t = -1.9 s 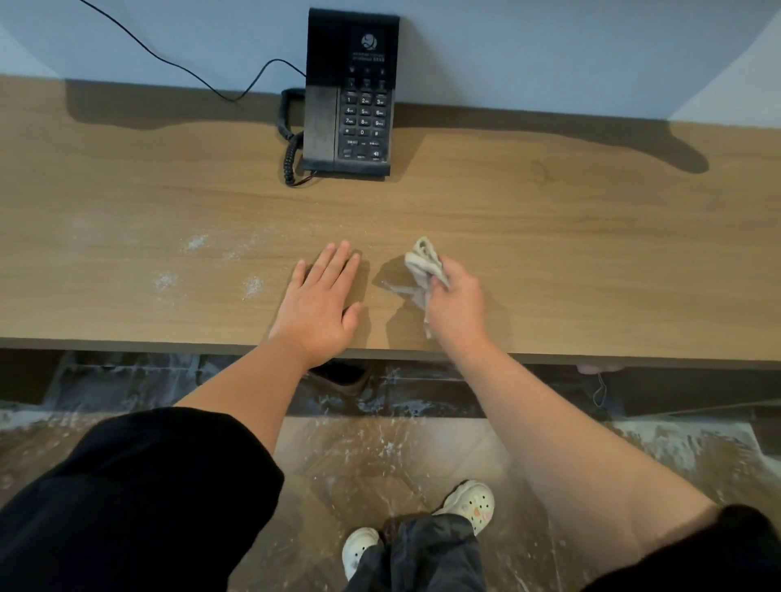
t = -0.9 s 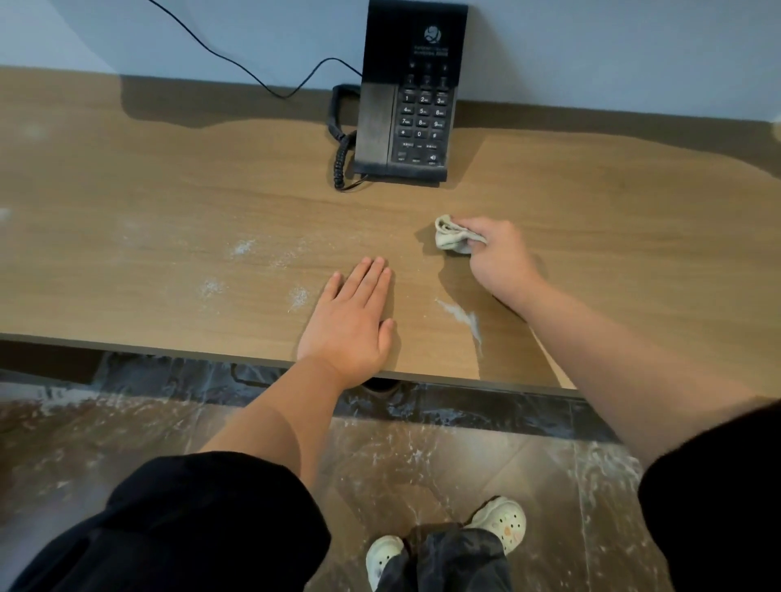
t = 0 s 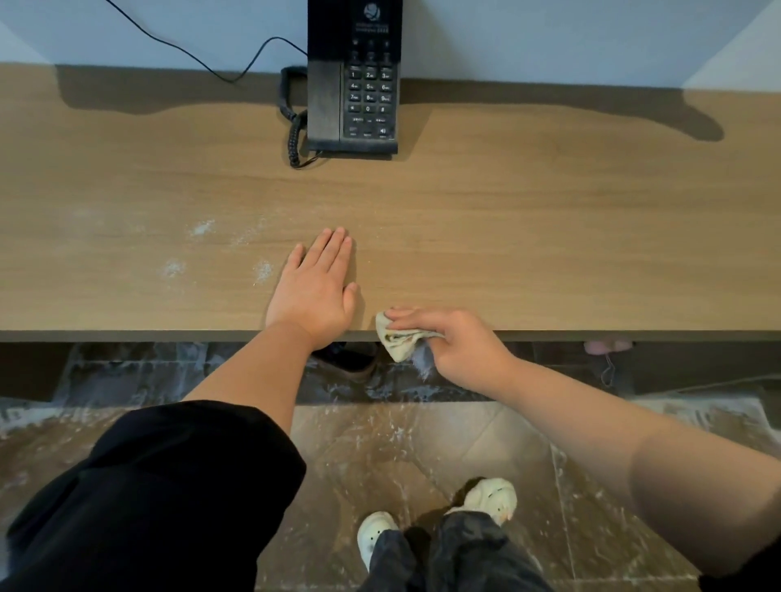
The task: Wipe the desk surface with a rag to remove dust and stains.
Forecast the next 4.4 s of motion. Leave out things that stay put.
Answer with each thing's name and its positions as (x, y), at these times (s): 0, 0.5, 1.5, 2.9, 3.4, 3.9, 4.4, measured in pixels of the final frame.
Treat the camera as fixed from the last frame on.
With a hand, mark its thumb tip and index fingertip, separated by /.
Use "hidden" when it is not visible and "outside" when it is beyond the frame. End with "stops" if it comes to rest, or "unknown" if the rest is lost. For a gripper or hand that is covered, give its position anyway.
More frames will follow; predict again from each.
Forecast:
small off-white rag: (402, 337) (425, 260) (451, 345) (433, 252) (402, 363) (419, 313) (445, 182)
right hand: (425, 341)/(393, 326) (453, 278)/(417, 246) (438, 372)/(412, 355) (421, 272)/(437, 225) (434, 371)/(387, 353) (438, 325)/(392, 295) (451, 193)/(451, 171)

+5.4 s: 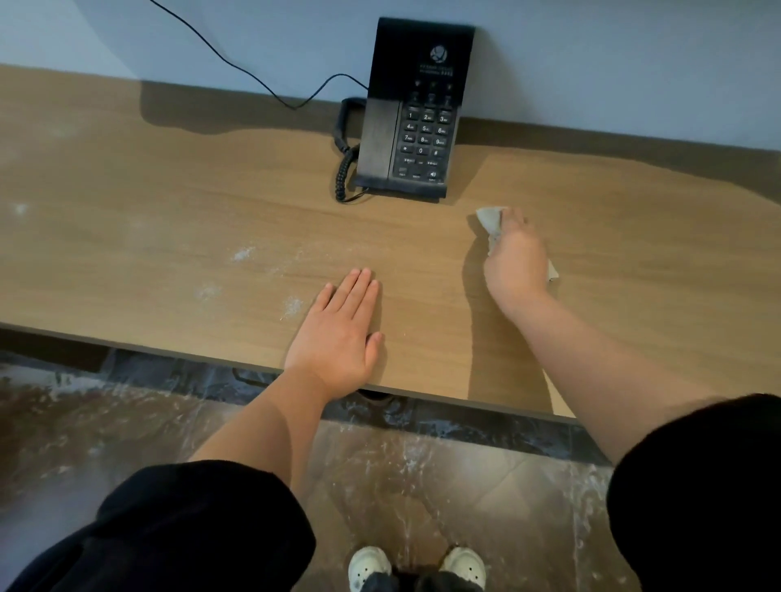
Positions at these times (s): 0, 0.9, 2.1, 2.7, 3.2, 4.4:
small off-white rag: (498, 228) (421, 222) (379, 271) (322, 302) (376, 308) (362, 245)
left hand: (382, 322)/(374, 271) (273, 303)/(276, 253) (279, 301)/(279, 252) (274, 299)/(277, 252) (275, 299)/(278, 252) (257, 298)/(268, 248)
right hand: (505, 244)/(509, 211) (418, 247)/(429, 204) (405, 292)/(379, 250) (322, 333)/(332, 274) (373, 337)/(393, 278) (377, 267)/(371, 217)

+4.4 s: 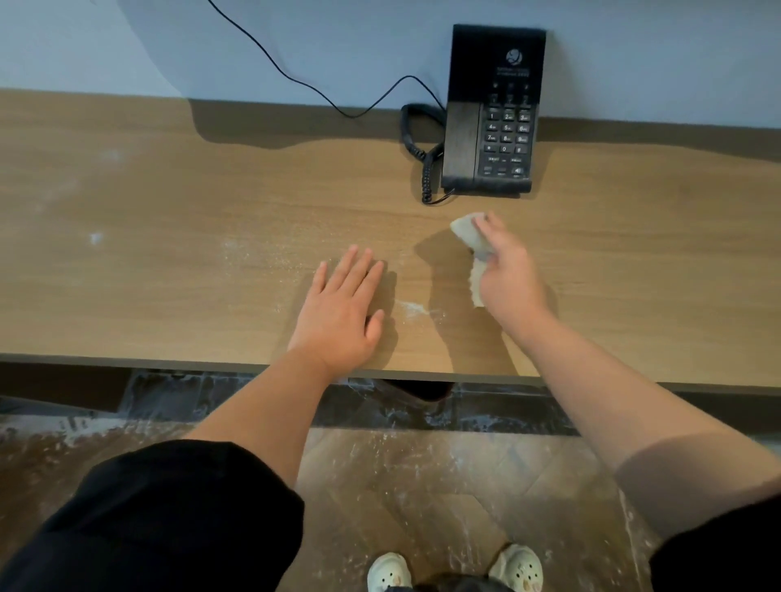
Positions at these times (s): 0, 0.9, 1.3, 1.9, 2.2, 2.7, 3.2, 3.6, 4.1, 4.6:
small off-white rag: (473, 243) (403, 287) (404, 381) (423, 364) (446, 337) (504, 276) (479, 301) (410, 365) (451, 245) (397, 298)
left hand: (382, 304)/(376, 255) (350, 309)/(341, 262) stops
right hand: (493, 262)/(480, 215) (437, 300)/(387, 274) (435, 391)/(384, 372) (449, 402)/(404, 362) (471, 367)/(433, 327) (513, 301)/(521, 248) (490, 324)/(488, 273) (428, 398)/(390, 349) (450, 248)/(461, 214) (421, 323)/(384, 274)

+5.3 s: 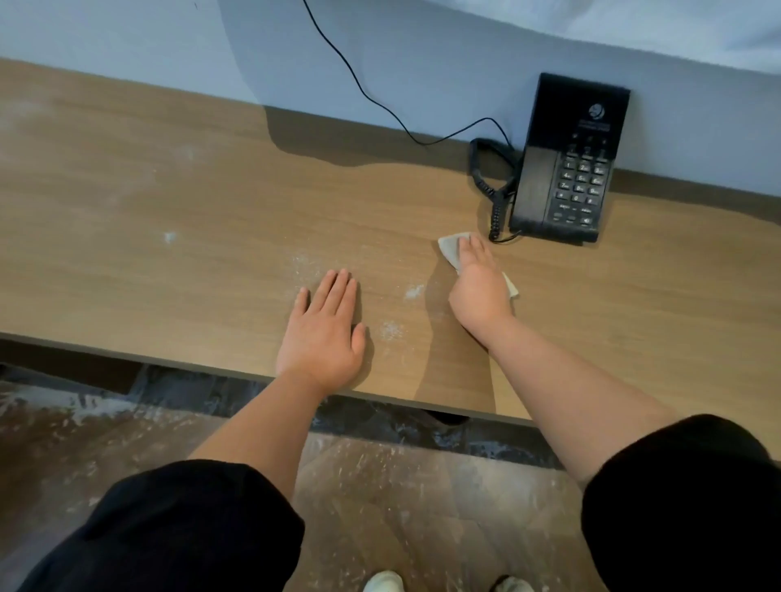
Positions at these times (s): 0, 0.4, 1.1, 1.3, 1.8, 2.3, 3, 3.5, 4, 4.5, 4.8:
small off-white rag: (461, 255) (407, 279) (413, 277) (447, 223) (402, 241) (436, 160) (356, 180) (373, 222) (382, 232) (379, 232) (374, 267)
left hand: (362, 314)/(350, 269) (360, 314)/(350, 269) (362, 316)/(352, 270) (362, 315)/(353, 268) (363, 284)/(354, 241) (323, 219)/(316, 190) (318, 220)/(315, 192) stops
right hand: (471, 281)/(470, 228) (439, 299)/(398, 261) (443, 298)/(405, 261) (463, 244)/(450, 202) (422, 255)/(406, 216) (433, 182)/(445, 143) (383, 190)/(345, 167) (398, 228)/(363, 203) (372, 244)/(367, 224) (381, 242)/(366, 214) (391, 278)/(358, 249)

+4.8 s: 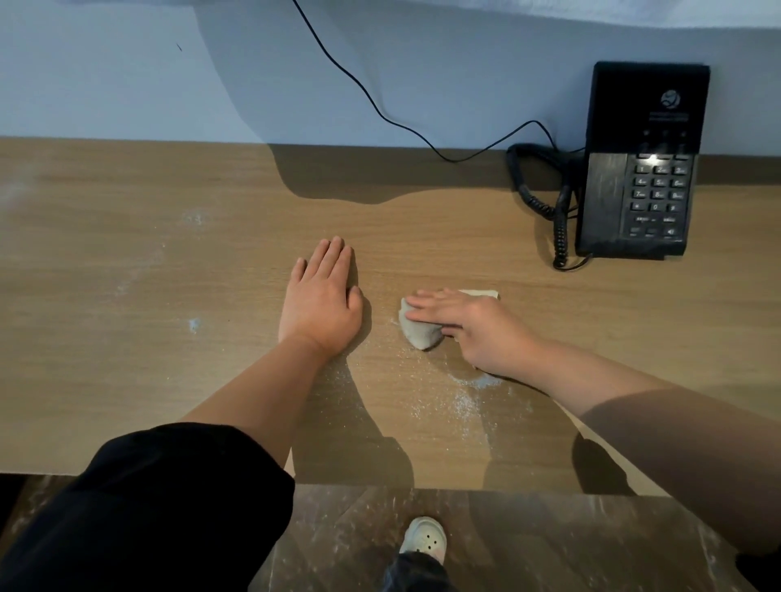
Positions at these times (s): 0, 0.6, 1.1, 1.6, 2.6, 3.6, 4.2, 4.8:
small off-white rag: (427, 322) (406, 327) (400, 308) (470, 282) (546, 366) (448, 322) (380, 501) (440, 434)
left hand: (351, 280)/(343, 237) (353, 281)/(343, 239) (349, 279)/(343, 241) (356, 290)/(349, 248) (327, 417)/(319, 344) (318, 414)/(319, 347) stops
right hand: (448, 331)/(406, 304) (418, 333)/(385, 318) (418, 311)/(384, 302) (478, 279)/(445, 263) (551, 400)/(550, 334) (473, 342)/(440, 297) (409, 521)/(351, 474) (445, 467)/(424, 399)

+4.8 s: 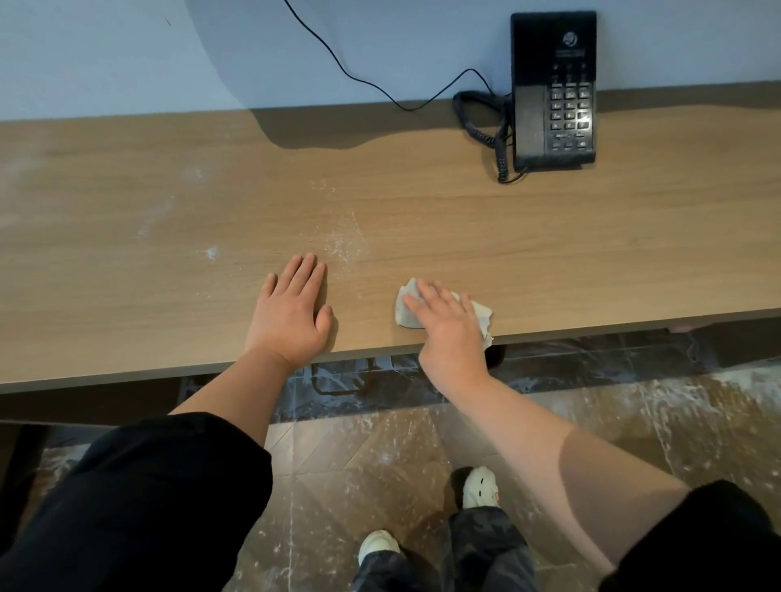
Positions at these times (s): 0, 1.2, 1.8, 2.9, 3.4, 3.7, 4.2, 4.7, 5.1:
small off-white rag: (423, 309) (415, 257) (388, 170) (337, 156) (325, 241) (351, 285) (385, 279) (383, 353) (503, 212)
left hand: (327, 302)/(318, 259) (328, 301)/(320, 258) (327, 301)/(320, 256) (317, 295)/(297, 254) (313, 298)/(295, 258) (314, 297)/(299, 258) (327, 295)/(312, 255) stops
right hand: (430, 334)/(408, 283) (418, 264)/(407, 232) (395, 173)/(391, 155) (341, 155)/(329, 140) (350, 240)/(305, 238) (376, 283)/(330, 277) (412, 284)/(371, 255) (401, 361)/(355, 342) (504, 234)/(508, 200)

